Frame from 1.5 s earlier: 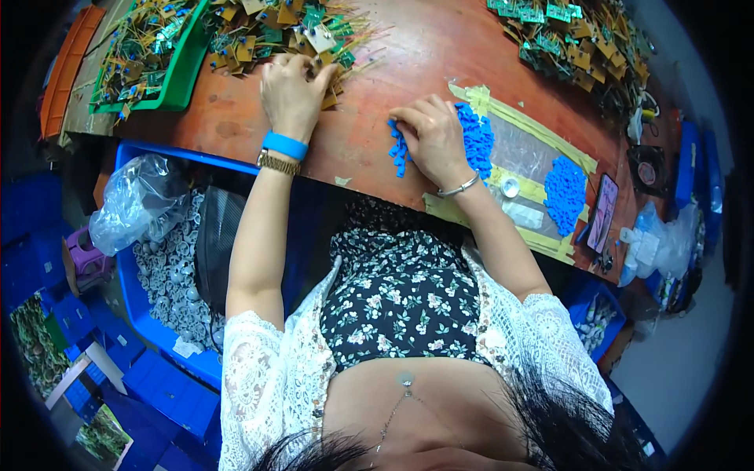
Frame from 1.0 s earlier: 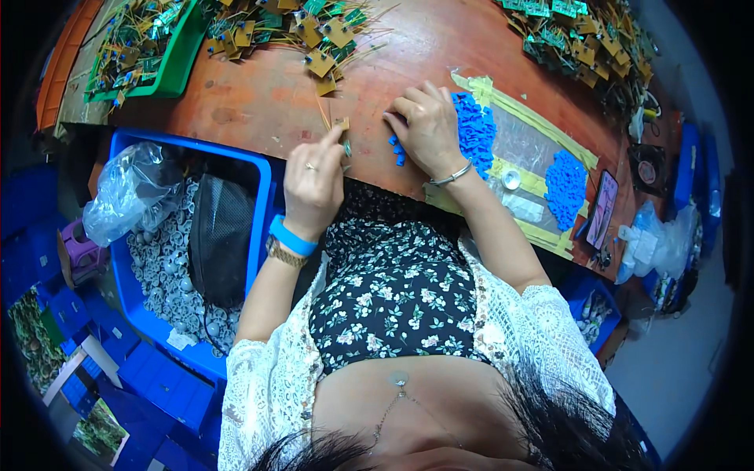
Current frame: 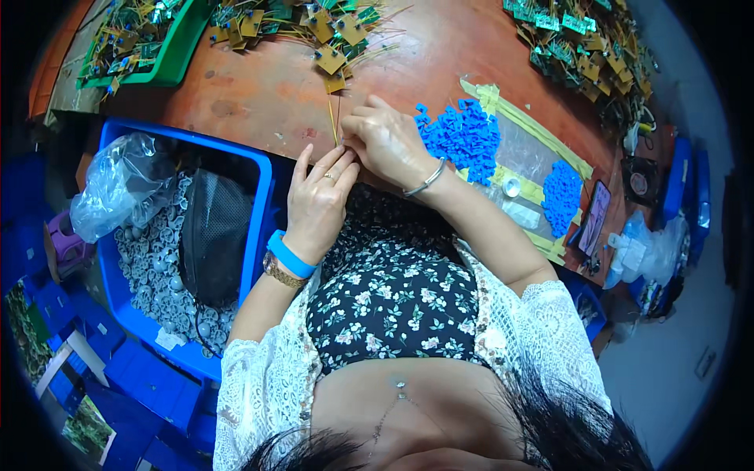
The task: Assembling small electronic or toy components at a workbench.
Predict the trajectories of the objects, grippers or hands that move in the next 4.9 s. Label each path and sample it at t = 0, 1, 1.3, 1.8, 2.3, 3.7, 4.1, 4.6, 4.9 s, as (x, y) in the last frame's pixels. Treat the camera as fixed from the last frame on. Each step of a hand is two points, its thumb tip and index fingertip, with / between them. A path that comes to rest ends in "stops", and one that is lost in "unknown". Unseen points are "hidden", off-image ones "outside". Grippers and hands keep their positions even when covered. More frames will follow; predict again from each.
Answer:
small wired circuit board: hidden (323, 49) (329, 55) (356, 123) (361, 143) (330, 127) hidden hidden hidden
small wired circuit board: hidden hidden hidden (335, 77) (335, 77) (335, 77) (335, 77) (344, 106) (344, 119)
small wired circuit board: hidden hidden hidden hidden hidden hidden hidden (332, 115) (307, 118)
small blue plastic cap: hidden hidden hidden hidden (361, 138) (338, 121) hidden hidden hidden
left hand: (343, 181)/(355, 164) (325, 57)/(312, 36) (339, 59)/(328, 37) (339, 159)/(355, 137) (364, 183)/(370, 160) (310, 156)/(328, 132) (329, 80)/(315, 56) (333, 146)/(343, 127) (336, 155)/(343, 137)

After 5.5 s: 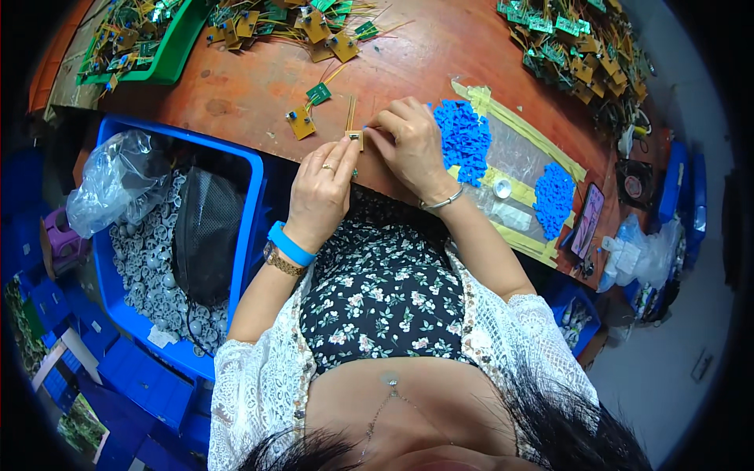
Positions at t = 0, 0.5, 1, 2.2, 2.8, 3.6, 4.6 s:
small wired circuit board: (302, 122) (302, 122) (302, 122) (347, 130) (343, 131) (348, 136) (352, 137)
small blue plastic cap: (365, 128) (348, 135) (347, 127) hidden hidden hidden hidden
left hand: (345, 173)/(353, 146) (348, 176)/(354, 146) (325, 156)/(343, 129) (333, 159)/(341, 138) (342, 169)/(350, 130) (362, 168)/(354, 138) (354, 149)/(349, 138)
right hand: (370, 132)/(379, 128) (355, 138)/(363, 131) (366, 131)/(372, 124) (392, 127)/(391, 119) (387, 140)/(382, 130) (385, 151)/(384, 145) (376, 143)/(382, 138)

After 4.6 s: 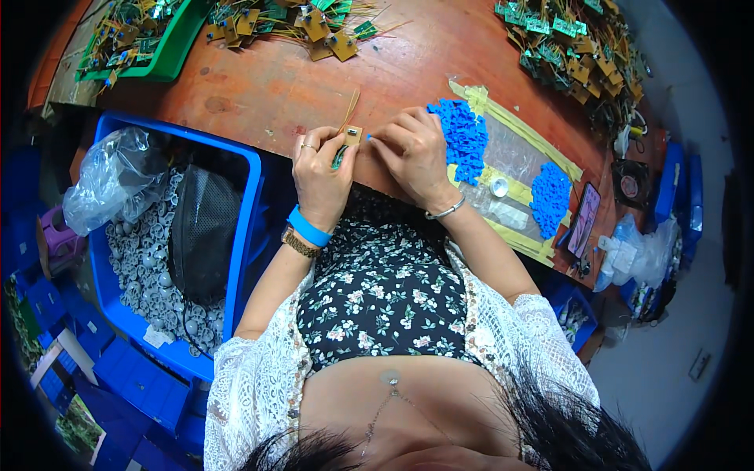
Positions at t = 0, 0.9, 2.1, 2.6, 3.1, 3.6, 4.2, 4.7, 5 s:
small wired circuit board: (320, 49) (320, 49) (328, 55) (310, 58) (338, 128) (331, 131) (349, 141) stops
small blue plastic cap: (370, 138) (349, 128) hidden hidden hidden hidden hidden hidden hidden
small blue plastic cap: hidden hidden (390, 116) (384, 118) (366, 123) hidden hidden (369, 139) (344, 139)
left hand: (353, 147)/(348, 136) (352, 156)/(348, 136) (317, 58)/(308, 44) (314, 65)/(311, 56) (336, 167)/(342, 147) (328, 169)/(339, 139) (340, 179)/(355, 144) (337, 180)/(354, 148) (338, 180)/(352, 150)
right hand: (374, 141)/(381, 137) (361, 133)/(372, 131) (402, 130)/(399, 118) (387, 125)/(393, 122) (374, 128)/(375, 120) (377, 142)/(372, 137) (374, 139)/(373, 132) (377, 141)/(379, 135) (352, 141)/(365, 138)

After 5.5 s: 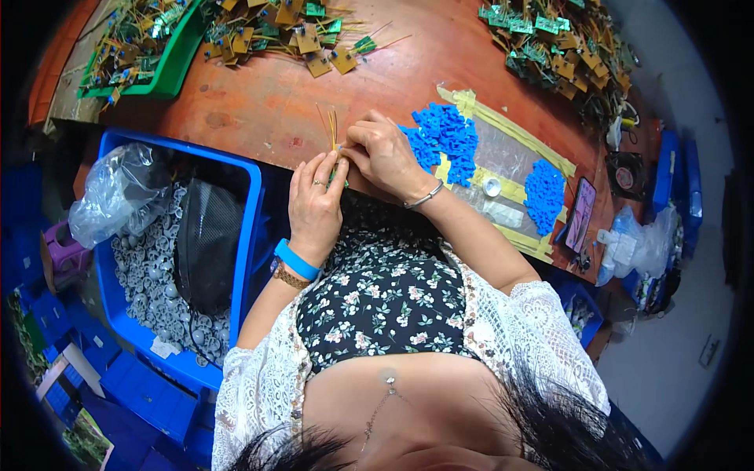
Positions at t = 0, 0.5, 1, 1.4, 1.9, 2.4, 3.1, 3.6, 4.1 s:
small wired circuit board: (343, 60) (343, 60) (342, 61) (338, 130) (328, 146) (330, 146) (330, 147) (327, 146) hidden
small blue plastic cap: hidden hidden hidden hidden hidden (352, 150) (328, 143) hidden hidden
left hand: (337, 186)/(347, 159) (181, 12)/outside (347, 72)/(344, 59) (326, 159)/(338, 128) (333, 183)/(335, 152) (333, 184)/(339, 154) (332, 184)/(339, 156) (335, 183)/(336, 156) outside
right hand: (347, 151)/(355, 147) (430, 119)/(445, 92) (394, 136)/(402, 104) (375, 116)/(381, 112) (363, 151)/(361, 147) (359, 154)/(359, 149) (335, 146)/(342, 140) (336, 143)/(342, 143) (372, 139)/(369, 112)

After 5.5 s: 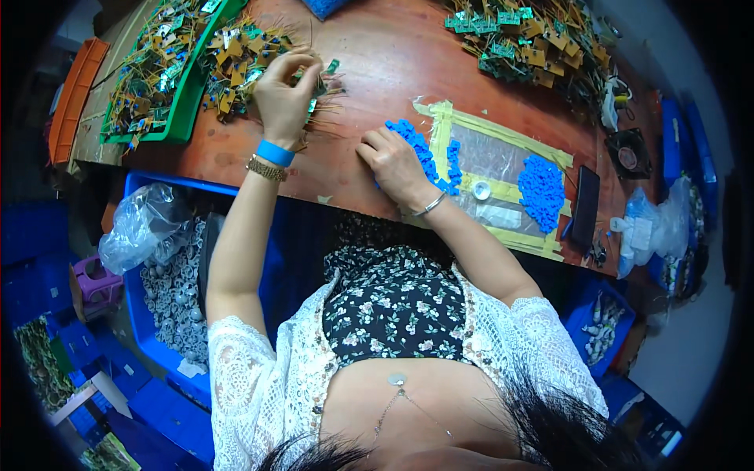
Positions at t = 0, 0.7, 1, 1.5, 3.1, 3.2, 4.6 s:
small wired circuit board: (302, 73) (230, 109) (334, 178) (333, 178) (332, 185) (331, 183) hidden
left hand: (320, 68)/(315, 58) (235, 112)/(230, 99) (337, 180)/(329, 169) (351, 199)/(337, 182) (334, 215)/(337, 189) (333, 214)/(336, 188) (283, 154)/(264, 131)
right hand: (371, 159)/(366, 150) (361, 171)/(359, 162) (372, 160)/(372, 155) (357, 176)/(359, 171) (341, 179)/(349, 177) (340, 178)/(349, 176) (365, 167)/(373, 165)

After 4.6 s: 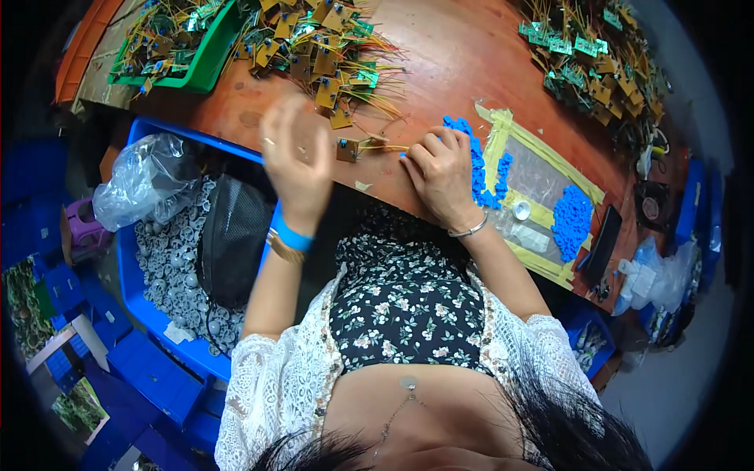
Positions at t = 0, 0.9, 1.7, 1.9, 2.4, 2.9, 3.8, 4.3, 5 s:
small wired circuit board: (346, 150) (346, 150) (346, 150) (346, 150) (359, 159) (367, 158) (364, 166) (363, 166) hidden
small blue plastic cap: (402, 155) (401, 163) (398, 159) (402, 158) (398, 164) (394, 169) hidden hidden hidden
left hand: (322, 128)/(305, 98) (247, 2)/(229, 6) outside (337, 127)/(329, 102) (360, 164)/(362, 152) (377, 171)/(372, 165) (375, 196)/(376, 174) (372, 199)/(375, 175) (278, 70)/(252, 47)
right hand: (407, 158)/(418, 158) (407, 166)/(418, 164) (408, 164)/(417, 161) (411, 166)/(415, 156) (408, 166)/(406, 158) (399, 175)/(403, 168) (372, 163)/(381, 158) (374, 165)/(379, 164) (439, 181)/(484, 136)

